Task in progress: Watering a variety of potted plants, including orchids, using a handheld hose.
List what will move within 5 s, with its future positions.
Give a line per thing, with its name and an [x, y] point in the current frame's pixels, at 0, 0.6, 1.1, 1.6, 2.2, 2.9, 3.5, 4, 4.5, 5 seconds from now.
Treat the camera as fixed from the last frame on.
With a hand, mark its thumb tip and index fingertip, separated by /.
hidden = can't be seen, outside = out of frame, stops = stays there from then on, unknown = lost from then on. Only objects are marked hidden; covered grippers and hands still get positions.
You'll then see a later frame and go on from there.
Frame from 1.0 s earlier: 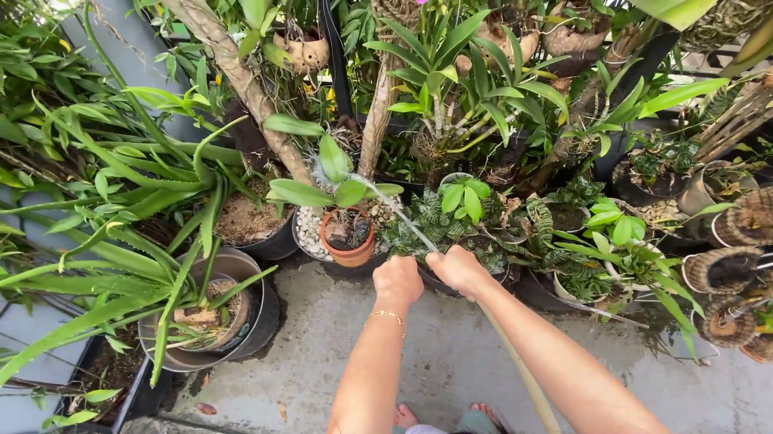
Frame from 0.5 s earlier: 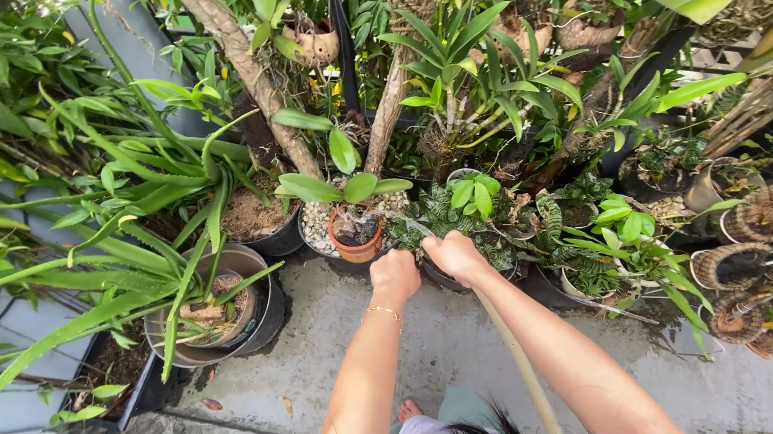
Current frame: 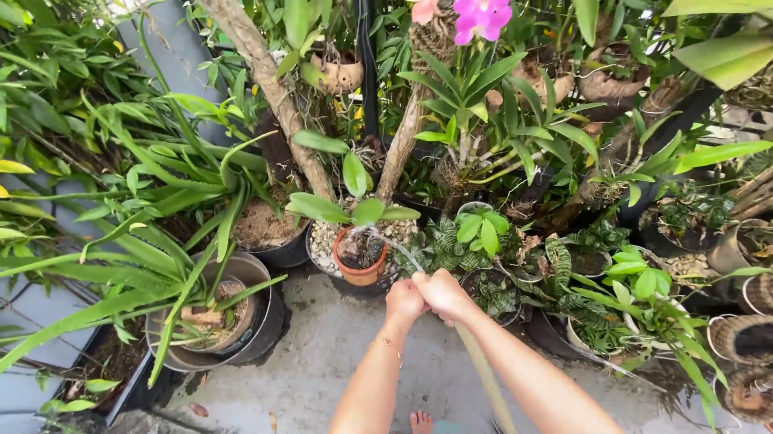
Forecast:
beige garden hose: [481, 364] [506, 356] [477, 335] [490, 335] [498, 338] [483, 333] [482, 344] [486, 345] [494, 345] [504, 344]
left hand: [415, 277]/[426, 297] [439, 256]/[455, 269] [405, 261]/[425, 271] [421, 250]/[441, 264] [422, 245]/[441, 259] [407, 244]/[426, 258] [404, 243]/[424, 261] [405, 249]/[426, 263] [414, 245]/[433, 260] [433, 238]/[450, 255]
right hand: [417, 277]/[422, 303] [439, 258]/[445, 282] [409, 254]/[419, 280] [427, 247]/[435, 274] [432, 242]/[439, 269] [416, 238]/[421, 266] [413, 239]/[416, 268] [415, 244]/[420, 273] [428, 242]/[431, 271] [445, 236]/[445, 265]

